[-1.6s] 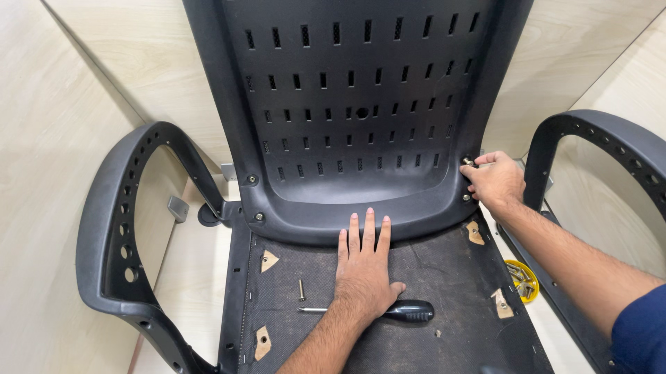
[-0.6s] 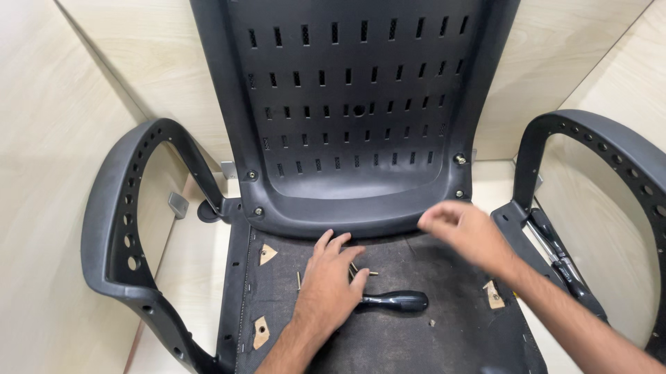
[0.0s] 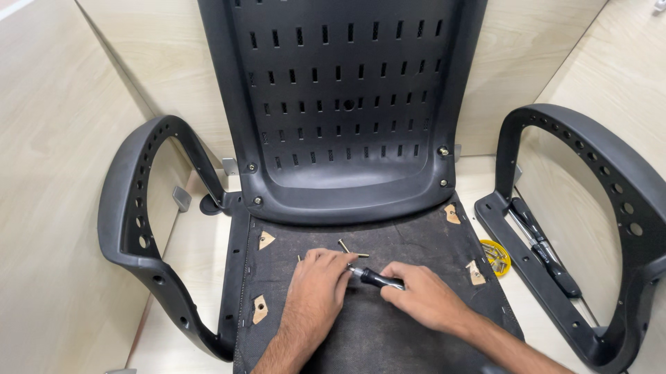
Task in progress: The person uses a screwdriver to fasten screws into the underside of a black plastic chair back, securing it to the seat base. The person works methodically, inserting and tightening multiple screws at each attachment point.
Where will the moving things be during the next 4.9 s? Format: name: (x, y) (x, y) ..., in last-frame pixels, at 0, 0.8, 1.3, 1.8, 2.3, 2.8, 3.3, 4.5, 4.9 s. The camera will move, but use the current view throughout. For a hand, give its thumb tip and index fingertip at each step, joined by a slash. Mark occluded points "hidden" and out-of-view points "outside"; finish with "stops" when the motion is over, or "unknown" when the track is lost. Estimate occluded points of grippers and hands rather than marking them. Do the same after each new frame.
black-handled screwdriver: (375, 278) (466, 191) (463, 192) (466, 191) (463, 194) (454, 200) (448, 200) (431, 199) (453, 194)
left hand: (349, 277)/(351, 258) (366, 295)/(348, 262) stops
right hand: (388, 292)/(385, 285) (467, 195)/(465, 203) (465, 196)/(462, 204) (469, 195)/(466, 202) (461, 204)/(463, 207) (444, 211)/(454, 211) (434, 211)/(445, 215) (419, 198)/(424, 211) (453, 189)/(444, 197)

